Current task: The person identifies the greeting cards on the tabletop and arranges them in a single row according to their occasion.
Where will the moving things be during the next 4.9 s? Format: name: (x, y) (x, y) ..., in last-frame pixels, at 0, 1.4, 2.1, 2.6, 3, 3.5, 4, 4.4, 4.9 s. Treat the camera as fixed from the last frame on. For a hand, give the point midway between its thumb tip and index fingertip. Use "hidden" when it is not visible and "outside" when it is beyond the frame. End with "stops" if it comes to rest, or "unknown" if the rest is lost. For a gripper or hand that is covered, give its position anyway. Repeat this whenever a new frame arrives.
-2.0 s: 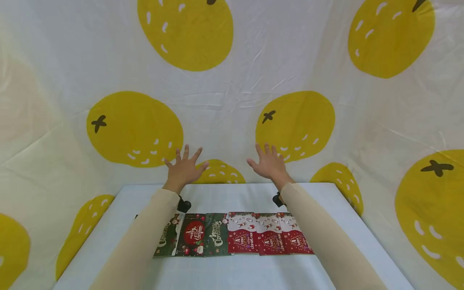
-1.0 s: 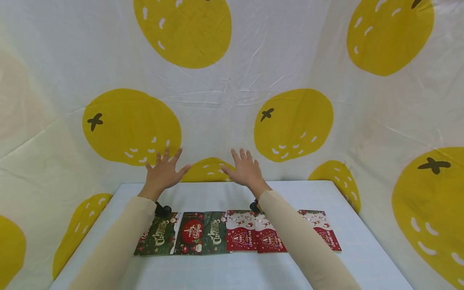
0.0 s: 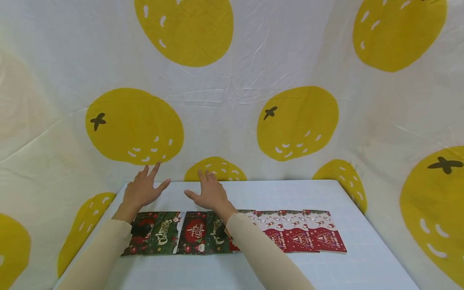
left hand: (161, 173) (140, 203) (138, 212) (136, 216) (136, 217) (137, 219) (136, 219) (134, 220) (131, 218)
right hand: (190, 181) (158, 209) (154, 213) (152, 217) (150, 219) (151, 220) stops

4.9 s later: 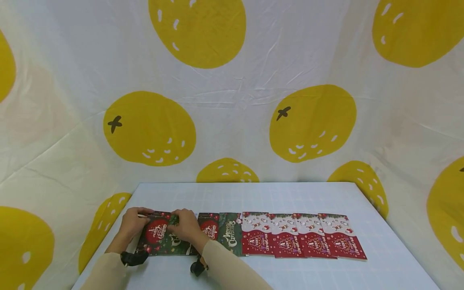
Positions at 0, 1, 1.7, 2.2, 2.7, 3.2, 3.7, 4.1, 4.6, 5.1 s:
dark green Christmas card with red ornament: (155, 232) (148, 230) (149, 229) (154, 228) (157, 225) (163, 220) (170, 212) (174, 208) (174, 206) (172, 200)
left hand: (146, 218) (138, 214) (138, 212) (143, 212) (146, 210) (150, 209) (155, 216) (158, 220) (157, 218) (154, 211)
right hand: (166, 223) (168, 220) (165, 218) (167, 213) (170, 211) (176, 205) (185, 199) (188, 197) (187, 197) (179, 207)

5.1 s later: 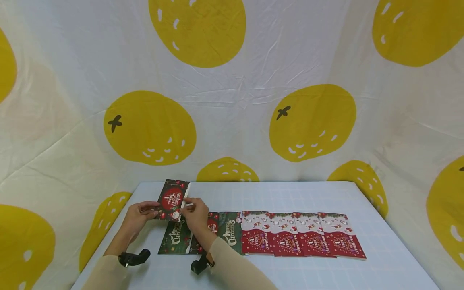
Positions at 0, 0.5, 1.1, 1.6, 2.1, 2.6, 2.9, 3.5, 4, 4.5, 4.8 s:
right hand: (179, 206) (176, 212) (176, 208) (175, 205) (176, 205) (174, 206) (173, 208) (172, 209) (169, 211) stops

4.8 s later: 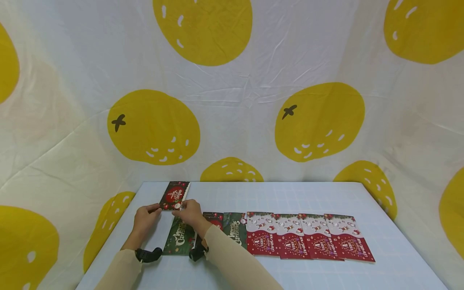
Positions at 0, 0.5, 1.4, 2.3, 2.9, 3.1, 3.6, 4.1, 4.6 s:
dark green Christmas card with red ornament: (214, 222) (214, 222) (214, 222) (214, 222) (214, 222) (214, 222) (214, 222) (204, 239) (205, 239)
left hand: (156, 209) (156, 209) (165, 203) (195, 208) (201, 214) (201, 216) (202, 219) stops
right hand: (173, 212) (174, 211) (179, 205) (204, 203) (214, 212) (217, 215) (219, 219) stops

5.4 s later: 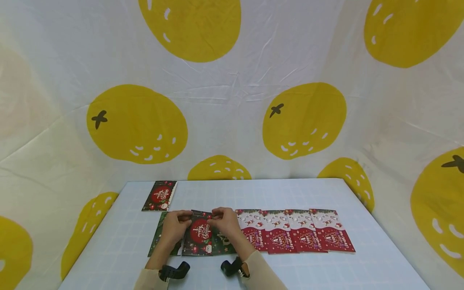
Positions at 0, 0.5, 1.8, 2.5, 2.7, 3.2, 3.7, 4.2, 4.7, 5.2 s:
dark green Christmas card with red ornament: (199, 233) (199, 233) (196, 233) (194, 232) (195, 232) (197, 231) (198, 230) (199, 228) (203, 223) (209, 217)
right hand: (208, 219) (208, 219) (209, 218) (209, 219) (208, 218) (209, 217) (209, 215) (210, 212) (215, 208) (222, 204)

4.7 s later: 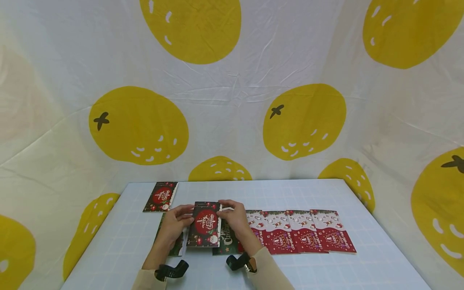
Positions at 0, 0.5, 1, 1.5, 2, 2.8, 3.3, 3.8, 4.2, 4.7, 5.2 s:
dark green Christmas card with red ornament: (205, 224) (211, 218) (213, 216) (215, 215) (213, 212) (205, 206) (200, 204) (200, 204) (200, 204) (198, 204) (194, 199)
left hand: (190, 215) (196, 217) (197, 220) (198, 223) (196, 222) (189, 217) (185, 215) (184, 215) (184, 216) (182, 215) (177, 211)
right hand: (216, 209) (223, 205) (226, 203) (228, 202) (226, 201) (216, 207) (210, 213) (209, 214) (209, 215) (207, 214) (202, 210)

